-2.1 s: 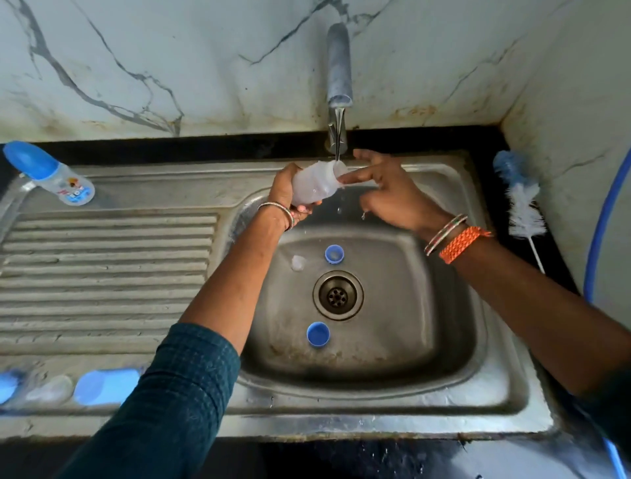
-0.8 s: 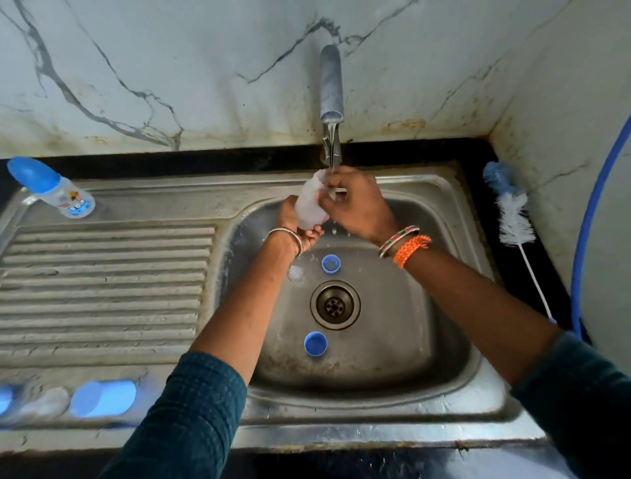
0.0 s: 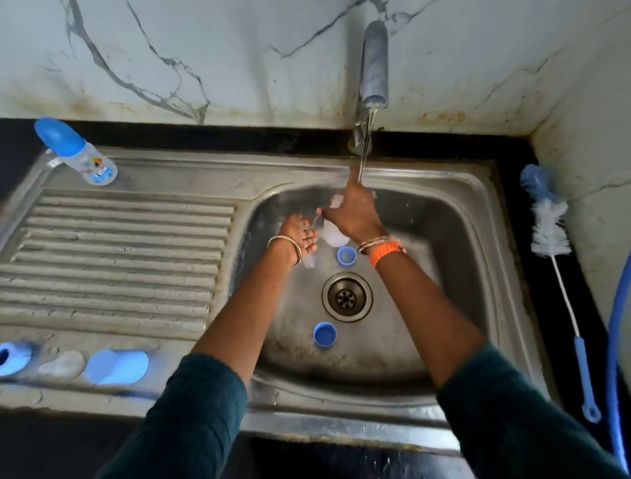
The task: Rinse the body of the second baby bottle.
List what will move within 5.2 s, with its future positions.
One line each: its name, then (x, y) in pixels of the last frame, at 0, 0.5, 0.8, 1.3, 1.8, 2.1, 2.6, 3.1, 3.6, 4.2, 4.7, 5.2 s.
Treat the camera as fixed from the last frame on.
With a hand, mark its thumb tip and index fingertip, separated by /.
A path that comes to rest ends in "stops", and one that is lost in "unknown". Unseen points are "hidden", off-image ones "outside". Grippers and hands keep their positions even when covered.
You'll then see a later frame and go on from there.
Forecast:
translucent baby bottle body: (335, 225) (338, 213) (344, 218) (357, 210) (358, 180) (357, 183) (350, 187) (354, 184) (352, 179) (342, 217) (345, 189) (339, 217)
left hand: (302, 219)/(318, 226) (307, 228)/(328, 234) (323, 207)/(334, 214) (356, 201)/(360, 197) (345, 157)/(354, 157) (354, 150)/(352, 165) (325, 190)/(343, 201) (328, 187)/(348, 207) (318, 198)/(335, 201) (300, 217)/(323, 225) (312, 216)/(331, 223) (328, 210)/(341, 218)
right hand: (322, 207)/(352, 164) (322, 195)/(345, 169) (356, 204)/(350, 209) (364, 185)/(357, 194) (354, 172)/(358, 176) (346, 202)/(370, 165) (335, 162)/(339, 165) (342, 156)/(347, 157) (329, 180)/(344, 168) (329, 197)/(343, 193) (355, 180)/(338, 189) (341, 188)/(349, 188)

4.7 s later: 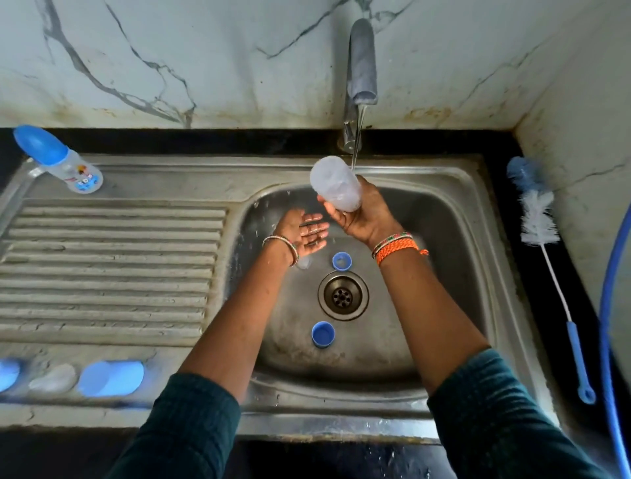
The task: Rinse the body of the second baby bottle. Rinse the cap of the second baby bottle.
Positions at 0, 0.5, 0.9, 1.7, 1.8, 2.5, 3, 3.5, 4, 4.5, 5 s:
translucent baby bottle body: (336, 184) (332, 212) (337, 221) (337, 193) (335, 205) (305, 244) outside outside outside stops
left hand: (304, 212)/(324, 218) (321, 206)/(334, 213) (303, 223)/(311, 225) (306, 198)/(316, 199) (315, 199)/(319, 192) (288, 237)/(289, 224) outside outside outside (57, 203)/(45, 211) (316, 244)/(319, 244)
right hand: (346, 174)/(330, 185) (332, 183)/(340, 183) (329, 206)/(343, 189) (357, 181)/(352, 183) (355, 201)/(349, 202) (301, 230)/(298, 235) outside outside outside (178, 244)/(173, 255) (330, 278)/(340, 263)

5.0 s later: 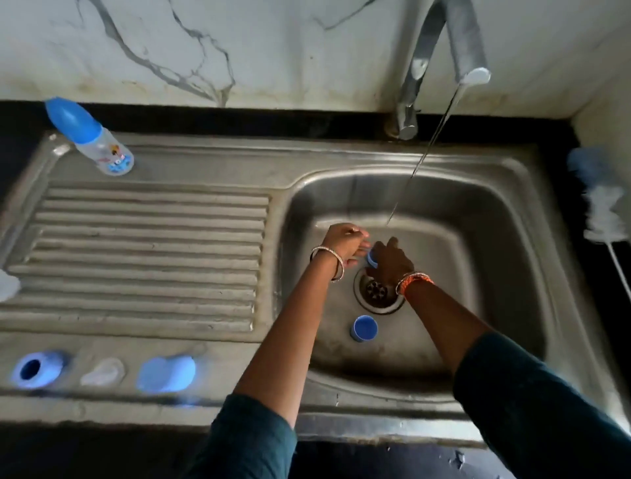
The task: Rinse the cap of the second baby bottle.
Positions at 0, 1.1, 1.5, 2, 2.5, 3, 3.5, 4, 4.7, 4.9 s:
blue bottle screw ring: (372, 258) (424, 173) (425, 172) (414, 164) (415, 158) (408, 151) (407, 164) (400, 180) (403, 183) (403, 192)
left hand: (364, 237)/(370, 237) (419, 172)/(416, 165) (419, 171)/(414, 193) (396, 166)/(396, 168) (401, 160)/(401, 155) (407, 162)/(414, 139) (405, 159)/(414, 159) (398, 160)/(409, 183) (399, 168)/(405, 179) (397, 181)/(408, 189)
right hand: (367, 271)/(377, 256) (436, 140)/(424, 163) (431, 138)/(433, 165) (418, 146)/(414, 159) (418, 160)/(412, 155) (429, 195)/(406, 159) (448, 211)/(418, 154) (439, 218)/(411, 179) (439, 201)/(411, 170) (427, 212)/(409, 191)

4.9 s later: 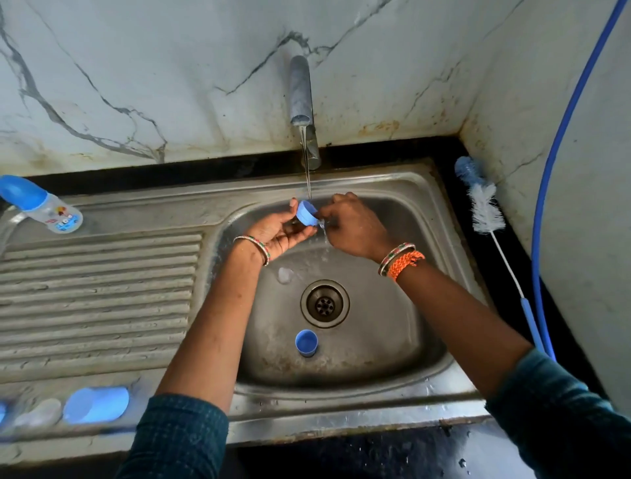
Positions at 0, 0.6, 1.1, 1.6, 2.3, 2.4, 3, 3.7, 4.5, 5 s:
blue bottle screw ring: (307, 212) (310, 197) (305, 182) (314, 194) (313, 189) (320, 192) (313, 194) (314, 187) (303, 194) (308, 189)
left hand: (298, 204)/(309, 209) (313, 205)/(320, 222) (298, 190)/(299, 208) (312, 198)/(313, 205) (307, 184)/(301, 203) (313, 187)/(307, 190) (309, 185)/(302, 195) (304, 187)/(299, 204) (295, 191)/(298, 196) (296, 186)/(301, 193)
right hand: (327, 226)/(312, 210) (306, 198)/(302, 187) (295, 181)/(295, 200) (313, 192)/(306, 176) (315, 172)/(306, 197) (323, 165)/(318, 207) (323, 172)/(308, 209) (319, 150)/(304, 197) (292, 175)/(292, 199) (316, 202)/(297, 175)

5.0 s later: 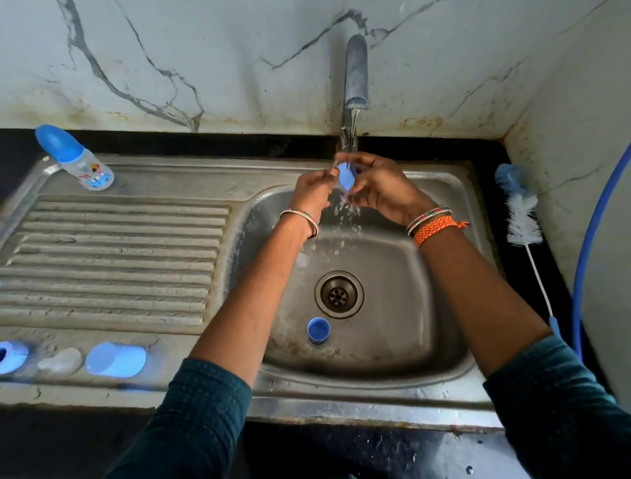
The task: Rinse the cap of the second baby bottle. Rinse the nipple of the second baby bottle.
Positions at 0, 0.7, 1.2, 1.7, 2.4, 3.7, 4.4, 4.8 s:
blue bottle screw ring: (345, 177) (352, 179) (356, 193) (347, 190) (339, 190) (334, 251) (139, 218) (25, 285)
left hand: (333, 172)/(338, 179) (339, 171)/(342, 178) (317, 168)/(350, 192) (305, 205)/(318, 195) (332, 202)/(324, 185) (295, 238)/(299, 236) (72, 225)/(88, 216) outside
right hand: (352, 191)/(336, 161) (346, 160)/(342, 178) (343, 203)/(353, 185) (337, 208)/(343, 202) (336, 175)/(329, 189) (322, 254)/(328, 254) (122, 234)/(134, 205) (34, 300)/(20, 285)

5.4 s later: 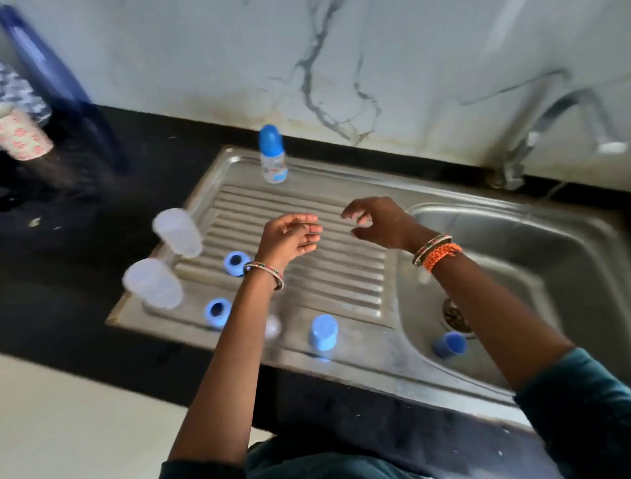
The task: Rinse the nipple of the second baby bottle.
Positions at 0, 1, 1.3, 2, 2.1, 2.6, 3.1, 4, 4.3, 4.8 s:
clear silicone bottle nipple: hidden (486, 232) (499, 220) (515, 193) (519, 190) hidden hidden (516, 201) (517, 206) (481, 237)
left hand: (308, 229)/(317, 224) (486, 231)/(490, 232) (495, 215)/(501, 217) (512, 195)/(520, 217) (515, 191)/(524, 214) (516, 199)/(516, 204) (536, 197)/(518, 209) (519, 203)/(526, 201) (503, 220)/(509, 209) (463, 241)/(467, 224)
right hand: (354, 233)/(346, 218) (488, 240)/(499, 231) (513, 213)/(512, 221) (523, 190)/(510, 208) (525, 187)/(517, 202) (519, 187)/(514, 205) (532, 182)/(522, 205) (526, 192)/(520, 207) (521, 211)/(536, 197) (485, 240)/(486, 229)

